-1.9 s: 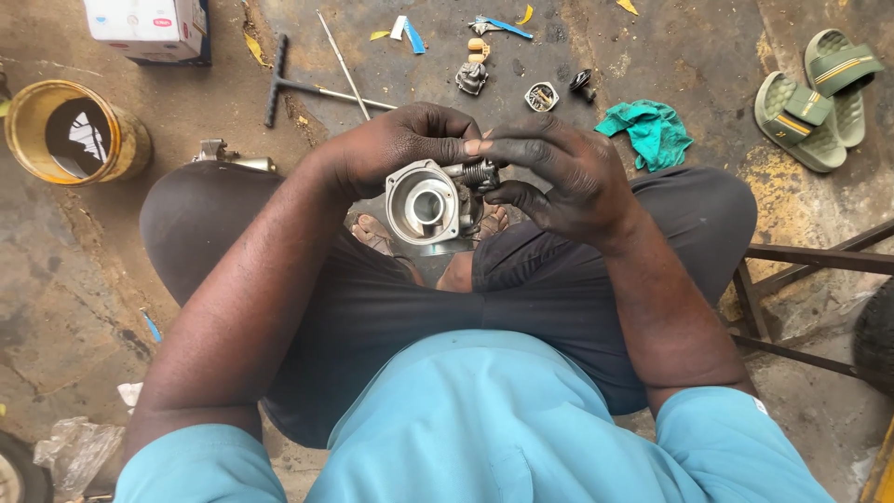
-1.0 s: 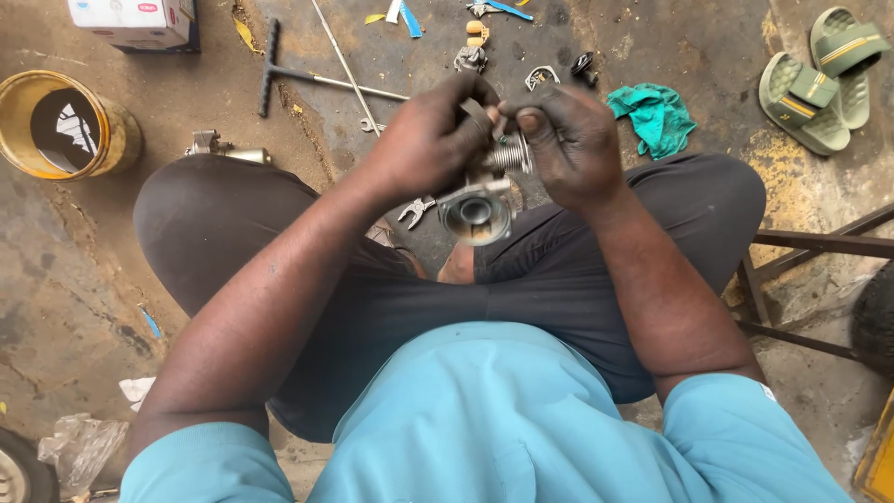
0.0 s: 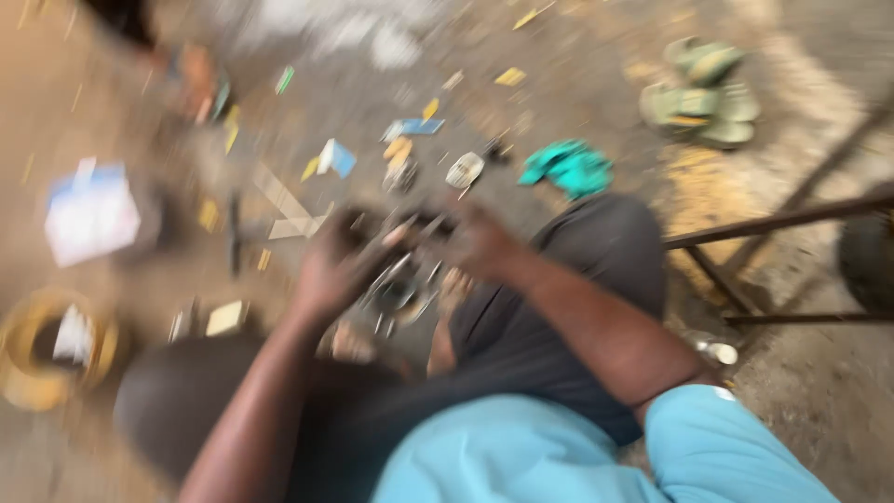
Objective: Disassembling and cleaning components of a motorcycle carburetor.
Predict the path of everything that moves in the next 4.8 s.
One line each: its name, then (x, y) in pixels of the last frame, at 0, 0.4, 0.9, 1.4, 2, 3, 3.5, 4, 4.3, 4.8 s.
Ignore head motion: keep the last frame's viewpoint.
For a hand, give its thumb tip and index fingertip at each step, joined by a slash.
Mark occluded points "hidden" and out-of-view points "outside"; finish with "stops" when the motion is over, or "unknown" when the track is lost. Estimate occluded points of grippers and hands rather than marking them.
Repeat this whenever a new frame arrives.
metal carburetor body: (402, 277) (393, 264) (391, 256) (392, 257) (385, 264) (404, 252) (315, 204) (328, 185) (351, 199) (346, 229)
left hand: (400, 234)/(375, 222) (360, 211)/(360, 202) (375, 207)/(374, 205) (379, 201)/(375, 204) (385, 207)/(393, 209) (365, 210)/(399, 208) (257, 181)/(283, 165) (273, 153)/(309, 171) (311, 193)/(320, 181) (282, 251)/(302, 238)
right hand: (411, 243)/(407, 213) (403, 219)/(409, 208) (407, 230)/(394, 202) (417, 210)/(403, 194) (413, 244)/(395, 206) (395, 225)/(381, 200) (443, 218)/(447, 213) (424, 240)/(419, 226) (416, 239)/(417, 239) (427, 241)/(424, 233)

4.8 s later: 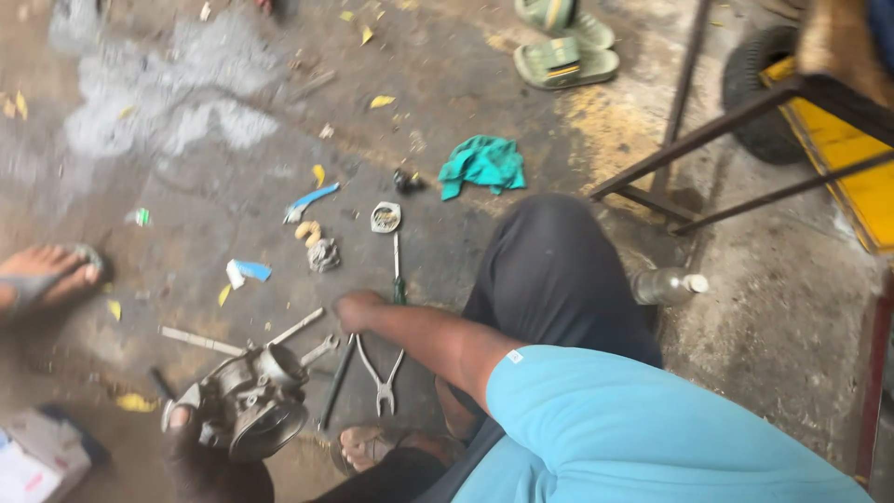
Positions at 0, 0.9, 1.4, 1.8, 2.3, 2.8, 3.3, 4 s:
metal carburetor body: (251, 400) (284, 391) (297, 418) (312, 412) (313, 417) (305, 382) stops
left hand: (187, 476)/(206, 438) (255, 368)/(260, 356) (285, 392)/(273, 366) (292, 389)/(272, 366) (295, 390)/(288, 367) (314, 371)/(275, 341) (324, 374)/(283, 347) (324, 377)/(284, 347)
right hand: (351, 325)/(344, 318) (286, 332)/(277, 328) (291, 388)/(277, 382) (309, 387)/(297, 380) (311, 388)/(300, 380) (301, 338)/(289, 326) (295, 355)/(284, 344) (296, 341)/(269, 338)

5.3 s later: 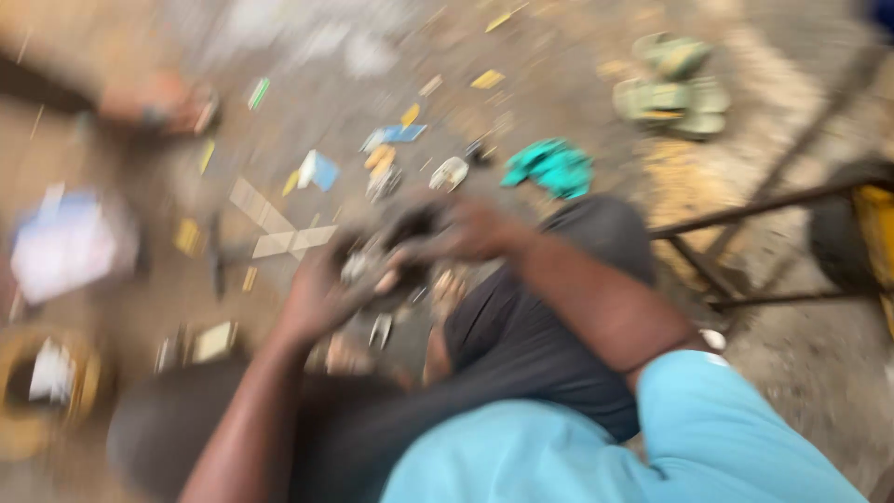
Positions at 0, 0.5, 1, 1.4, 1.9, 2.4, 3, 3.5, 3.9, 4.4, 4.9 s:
metal carburetor body: (388, 265) (396, 265) (365, 273) (372, 275) (375, 272) (372, 273) (395, 253) (385, 268) stops
right hand: (398, 263)/(381, 249) (388, 252)/(374, 242) (388, 255)/(369, 254) (392, 256)/(373, 252) (392, 261)/(376, 250) (391, 257)/(375, 247) (404, 245)/(395, 230) (400, 249)/(394, 236) (403, 253)/(394, 236) stops

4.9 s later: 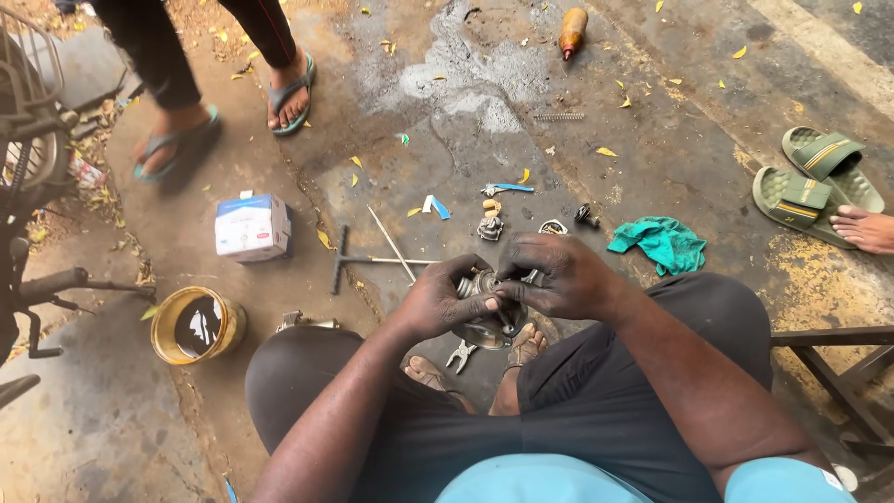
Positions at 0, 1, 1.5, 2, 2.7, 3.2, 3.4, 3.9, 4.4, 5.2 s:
metal carburetor body: (487, 307) (477, 300) (475, 291) (475, 288) (475, 283) (472, 276) (468, 275) (477, 275) (479, 274) (474, 267)
left hand: (499, 309)/(486, 276) (484, 299)/(480, 273) (493, 296)/(472, 267) (494, 298)/(467, 269) (499, 295)/(468, 268) (490, 289)/(462, 256) (488, 294)/(459, 258) (500, 292)/(465, 257) (498, 295)/(464, 257) (484, 293)/(454, 256)
right hand: (503, 297)/(505, 277) (488, 286)/(483, 272) (485, 283)/(495, 262) (494, 287)/(495, 269) (490, 280)/(499, 264) (484, 265)/(494, 252) (483, 270)/(497, 263) (491, 268)/(499, 262) (489, 271)/(497, 265) (484, 261)/(503, 263)

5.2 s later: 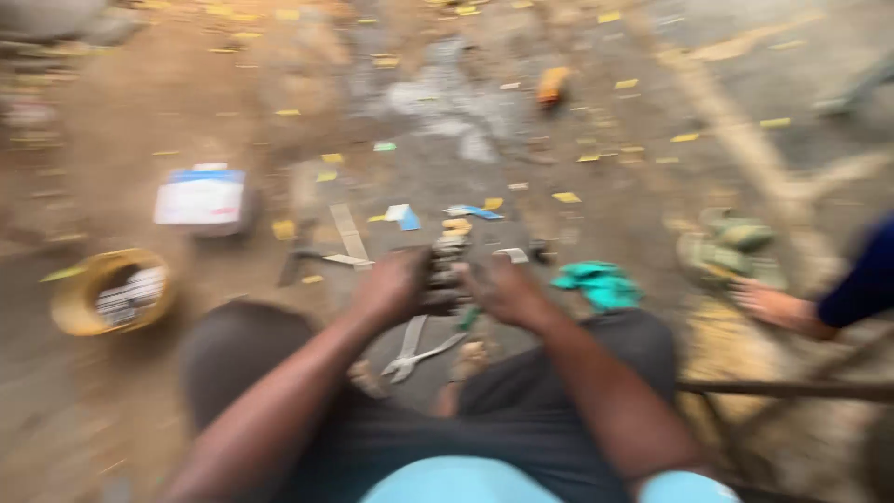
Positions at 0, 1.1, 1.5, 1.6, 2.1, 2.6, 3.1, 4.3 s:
metal carburetor body: (446, 277) (447, 288) (449, 287) (449, 287) (445, 281) (455, 291) stops
left hand: (451, 302)/(429, 262) (468, 312)/(437, 264) (471, 311)/(443, 262) (471, 314)/(443, 263) (460, 310)/(435, 263) (469, 315)/(446, 274) stops
right hand: (456, 272)/(471, 278) (462, 286)/(470, 284) (465, 287)/(475, 288) (464, 286)/(478, 290) (464, 287)/(470, 274) (471, 295)/(476, 281) (462, 297)/(469, 294) (469, 299)/(472, 271)

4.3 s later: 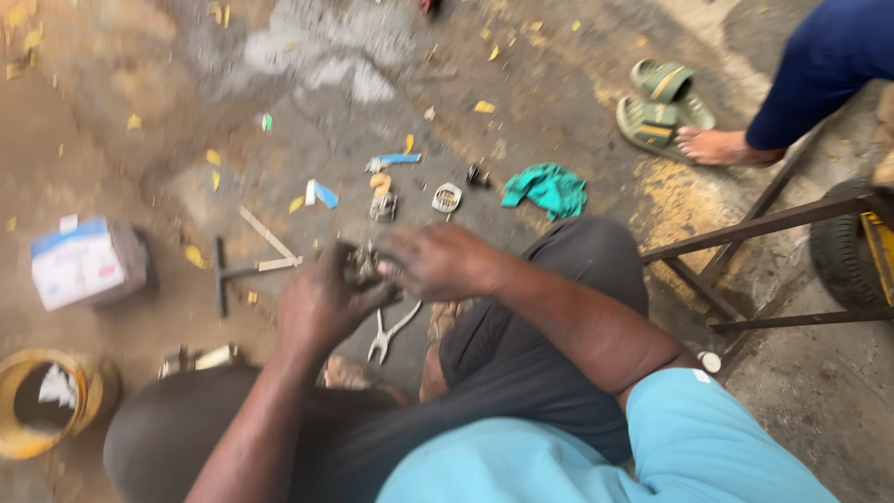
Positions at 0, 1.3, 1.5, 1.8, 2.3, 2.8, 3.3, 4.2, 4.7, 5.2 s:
metal carburetor body: (366, 268) (362, 262) (361, 261) (356, 261) (337, 251) (284, 250) (283, 220) (289, 281) (302, 303) (306, 302)
steel pliers: (384, 335) (384, 335) (384, 335) (384, 335) (384, 335) (384, 335) (372, 334) (329, 209) (305, 270) (317, 271)
left hand: (394, 290)/(351, 254) (386, 284)/(346, 252) (383, 281)/(343, 253) (378, 273)/(340, 245) (345, 253)/(304, 229) (204, 245)/(246, 227) (248, 221)/(266, 194) (235, 225)/(292, 234) (275, 234)/(315, 250) (285, 237)/(325, 250)
right hand: (382, 270)/(375, 238) (374, 262)/(383, 259) (375, 257)/(381, 253) (373, 257)/(383, 254) (424, 180)/(404, 179) (407, 274)/(401, 262) (398, 334)/(394, 330) (402, 220)/(368, 194) (372, 239)/(347, 232) (385, 234)/(353, 237)

